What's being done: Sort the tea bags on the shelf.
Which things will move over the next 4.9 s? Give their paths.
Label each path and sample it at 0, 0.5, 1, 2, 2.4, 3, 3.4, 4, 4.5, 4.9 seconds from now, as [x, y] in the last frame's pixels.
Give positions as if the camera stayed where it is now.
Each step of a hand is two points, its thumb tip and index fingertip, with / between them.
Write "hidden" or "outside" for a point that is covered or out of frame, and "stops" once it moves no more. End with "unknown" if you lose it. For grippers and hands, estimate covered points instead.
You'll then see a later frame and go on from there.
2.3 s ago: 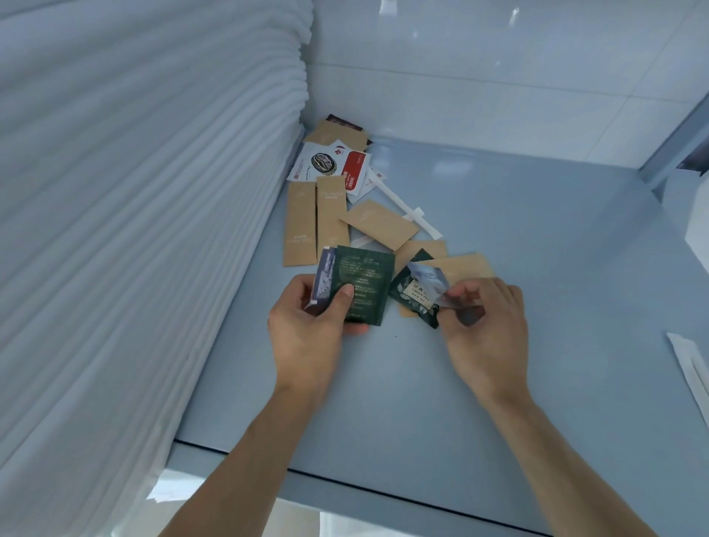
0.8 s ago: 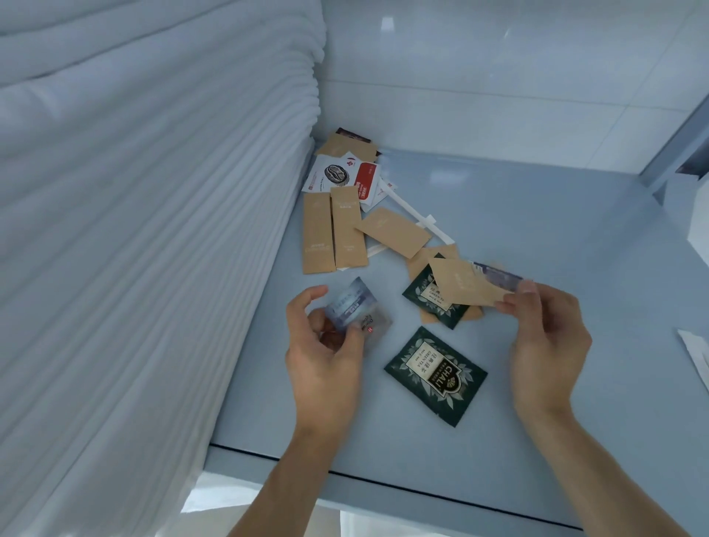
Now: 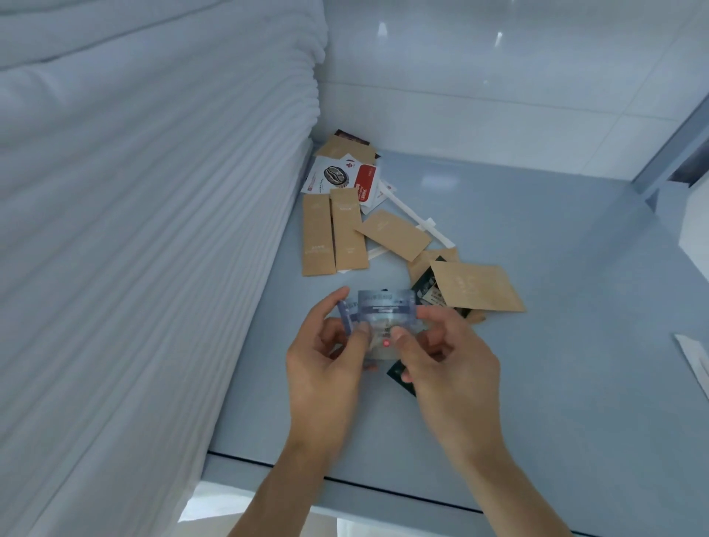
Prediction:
green Chali tea bag: [401, 375] [401, 375] [403, 374] [415, 373] [397, 370] [370, 403] [353, 397] stops
green Chali tea bag: [432, 291] [432, 291] [432, 291] [434, 331] [426, 371] [391, 411] stops
silver-blue coffee sachet: [350, 316] [299, 375] [296, 379] [292, 387] stops
silver-blue coffee sachet: [387, 321] [304, 372] [292, 384] [266, 409] stops
brown Stay Dry packet: [476, 287] [476, 287] [476, 287] [476, 287] [476, 287] [476, 287] [478, 282] [488, 288] [598, 281] [508, 321]
brown Stay Dry packet: [430, 264] [430, 264] [430, 264] [430, 264] [430, 264] [430, 264] [430, 264] [447, 282] [498, 339] [498, 355]
left hand: [360, 325]/[354, 289] [264, 391]/[261, 326] [281, 404]/[315, 355] [400, 401]/[406, 389] [371, 400]/[391, 367] [345, 419]/[357, 425] [322, 387]/[346, 405] [459, 332]/[459, 306] [507, 386]/[520, 383] [521, 397]/[500, 328]
right hand: [395, 327]/[406, 318] [314, 373]/[302, 351] [397, 363]/[401, 326] [478, 354]/[468, 340] [445, 398]/[434, 373] [389, 428]/[389, 400] [452, 341]/[450, 313] [518, 304]/[513, 300] [648, 294]/[630, 293] [567, 336]/[560, 326]

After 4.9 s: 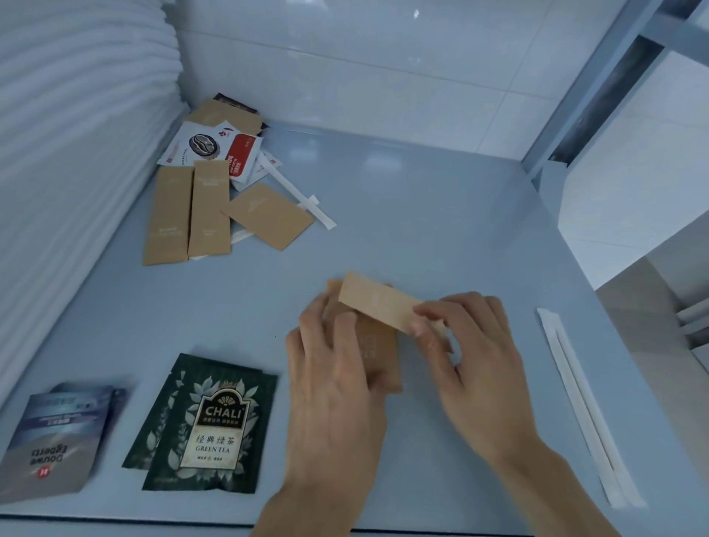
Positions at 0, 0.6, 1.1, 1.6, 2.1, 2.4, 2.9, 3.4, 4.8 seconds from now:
brown Stay Dry packet: [388, 304] [443, 299] [375, 338] [374, 421] [354, 433] [350, 417] stops
brown Stay Dry packet: [367, 342] [356, 322] [337, 342] [357, 416] [341, 417] [351, 367] [351, 367] [351, 367] hidden
brown sanitary bag packet: [269, 216] [269, 216] [269, 216] [269, 216] [269, 216] [269, 216] [269, 216] [258, 224] [480, 423]
long brown Slicked Back packet: [168, 215] [168, 215] [168, 215] [168, 215] [168, 215] [168, 215] [168, 215] [179, 201] [383, 231]
long brown Slicked Back packet: [211, 208] [211, 208] [211, 208] [211, 208] [211, 208] [211, 208] [211, 208] [215, 197] [357, 219]
left hand: [382, 387]/[360, 315] [372, 361]/[338, 334] [334, 368]/[322, 342] [351, 408]/[340, 413] [330, 414]/[314, 403] [302, 338]/[311, 335] [252, 256]/[233, 223] [236, 239]/[206, 230] [295, 270]/[350, 237]
right hand: [419, 319]/[419, 309] [460, 304]/[454, 325] [406, 340]/[397, 326] [402, 393]/[406, 426] [379, 403]/[384, 408] [390, 329]/[395, 343] [317, 254]/[320, 223] [253, 252]/[272, 226] [504, 396]/[495, 365]

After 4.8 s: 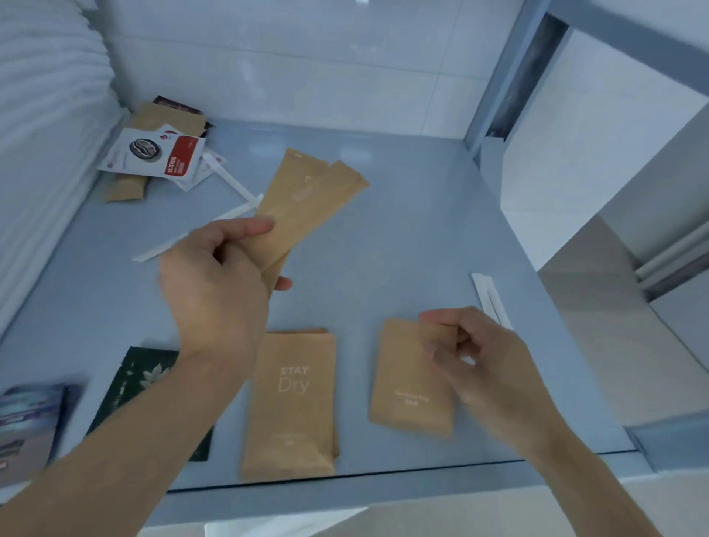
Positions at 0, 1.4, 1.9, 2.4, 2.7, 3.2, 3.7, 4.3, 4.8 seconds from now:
brown sanitary bag packet: [414, 376] [408, 405] stops
long brown Slicked Back packet: [310, 214] [388, 328] [403, 340] [400, 332] [383, 338] [386, 333] [412, 258] [472, 234] [452, 233]
long brown Slicked Back packet: [284, 205] [381, 342] [362, 328] [335, 303] [332, 299] [338, 297] [370, 256] [378, 236] [400, 255]
left hand: [226, 257]/[271, 221] [343, 376]/[371, 354] [350, 373]/[347, 302] [331, 346]/[337, 323] [326, 356]/[333, 321] [348, 374]/[335, 330] [358, 278]/[360, 252] [374, 283]/[380, 263] [406, 285]/[403, 251]
right hand: [433, 350]/[419, 323] [377, 358]/[354, 315] [409, 330]/[383, 306] [422, 311]/[407, 302] [404, 327]/[393, 317] [405, 329]/[394, 324] [429, 247]/[412, 233] [484, 237]/[479, 221] [464, 237]/[499, 202]

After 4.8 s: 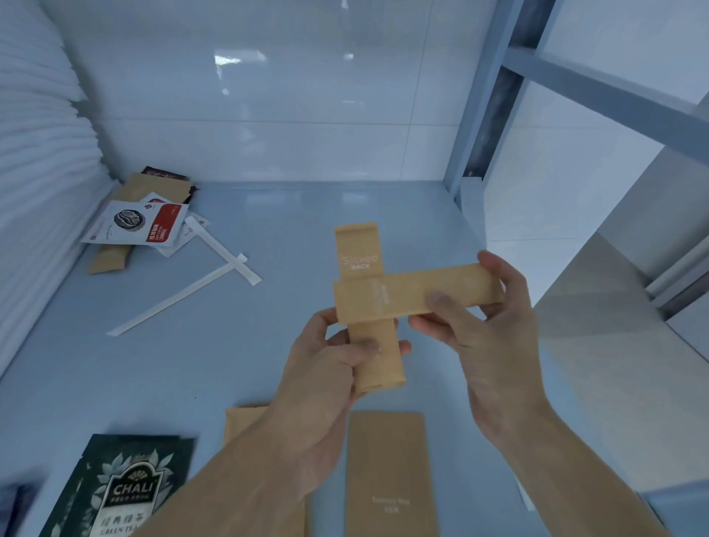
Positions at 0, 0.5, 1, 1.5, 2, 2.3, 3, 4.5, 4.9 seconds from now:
long brown Slicked Back packet: [419, 291] [379, 294] [390, 298] [385, 315] [376, 326] stops
long brown Slicked Back packet: [370, 316] [355, 290] [362, 300] [372, 322] [373, 340] stops
white wrapped stirrer: [223, 250] [223, 250] [223, 250] [223, 250] [223, 250] [223, 250] [207, 269] [533, 387] [523, 391]
white wrapped stirrer: [178, 296] [178, 296] [178, 296] [178, 296] [178, 296] [178, 296] [179, 288] [521, 375] [515, 392]
left hand: [377, 348]/[373, 311] [367, 295]/[358, 289] [382, 325]/[376, 318] [364, 335]/[387, 337] [341, 342]/[354, 338] [281, 314]/[295, 316] [147, 315]/[165, 306] [508, 372]/[502, 351] [488, 373]/[503, 372]
right hand: [432, 294]/[466, 256] [419, 322]/[418, 302] [384, 327]/[383, 344] [396, 320]/[389, 322] [386, 334]/[391, 316] [375, 316]/[369, 290] [247, 286]/[242, 282] [554, 413]/[530, 418] [547, 409]/[532, 414]

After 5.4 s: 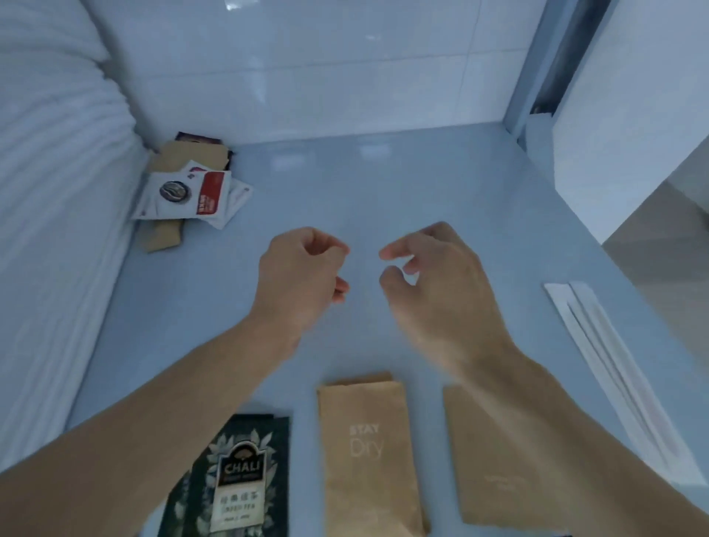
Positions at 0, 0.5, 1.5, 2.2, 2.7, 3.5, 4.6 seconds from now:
white and red coffee sachet: [183, 195] [183, 195] [228, 200] [204, 233] [204, 233] [196, 247] [196, 247]
white and red coffee sachet: [230, 203] [230, 203] [230, 203] [320, 226] [331, 228] [399, 254] [399, 254]
small brown paper packets: [191, 156] [191, 156] [191, 156] [191, 156] [191, 156] [358, 169] [320, 240]
dark red Chali tea bag: hidden hidden hidden [270, 198] [270, 198] [271, 217] [254, 203]
dark red Chali tea bag: hidden hidden hidden hidden hidden [362, 127] [361, 199]
left hand: [331, 254]/[346, 253] [203, 265]/[210, 267] [264, 205]/[226, 181] [272, 230]/[240, 204] [273, 236]/[269, 212] [293, 244]/[272, 232] [247, 222]/[246, 237]
right hand: [393, 260]/[381, 249] [269, 267]/[267, 260] [261, 266]/[256, 259] [304, 245]/[324, 209] [307, 232]/[321, 218] [376, 142]/[367, 138] [369, 180]/[376, 185]

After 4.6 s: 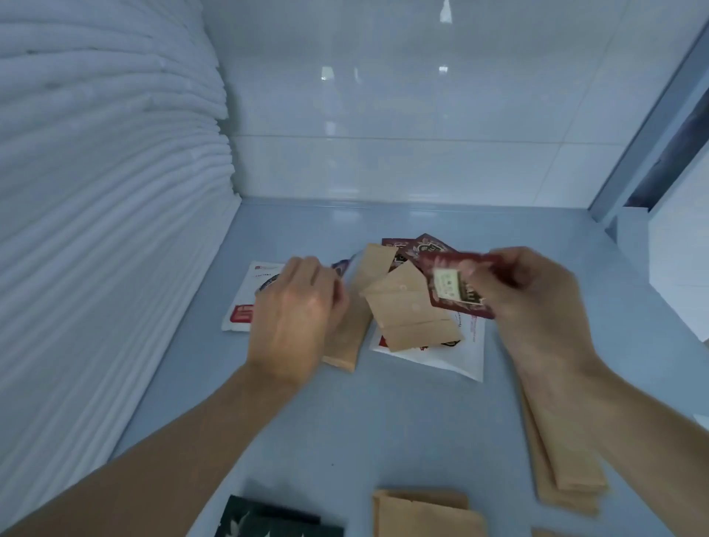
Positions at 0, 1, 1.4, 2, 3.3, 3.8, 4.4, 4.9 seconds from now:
long brown paper packet: [359, 307] [359, 307] [359, 307] [359, 307] [338, 305] [332, 311] [345, 298] [344, 302]
small brown paper packets: [408, 308] [408, 308] [408, 308] [408, 308] [408, 308] [405, 318] [422, 335] [419, 343]
dark red Chali tea bag: [340, 269] [476, 355] [439, 406] [183, 459] [101, 451] [158, 435] stops
dark red Chali tea bag: [456, 283] [489, 348] [454, 393] [225, 441] [118, 427] [150, 426] stops
left hand: [324, 283]/[321, 299] [470, 405]/[461, 389] [404, 412]/[400, 386] [151, 445]/[160, 410] [208, 411]/[211, 392] [342, 374]/[341, 351] [410, 367]/[400, 337] [404, 366]/[385, 350]
right hand: [462, 262]/[469, 268] [530, 344]/[480, 336] [477, 398]/[466, 371] [242, 399]/[228, 370] [339, 329]/[328, 311] [371, 372]/[366, 343] [472, 327]/[468, 283] [481, 327]/[469, 303]

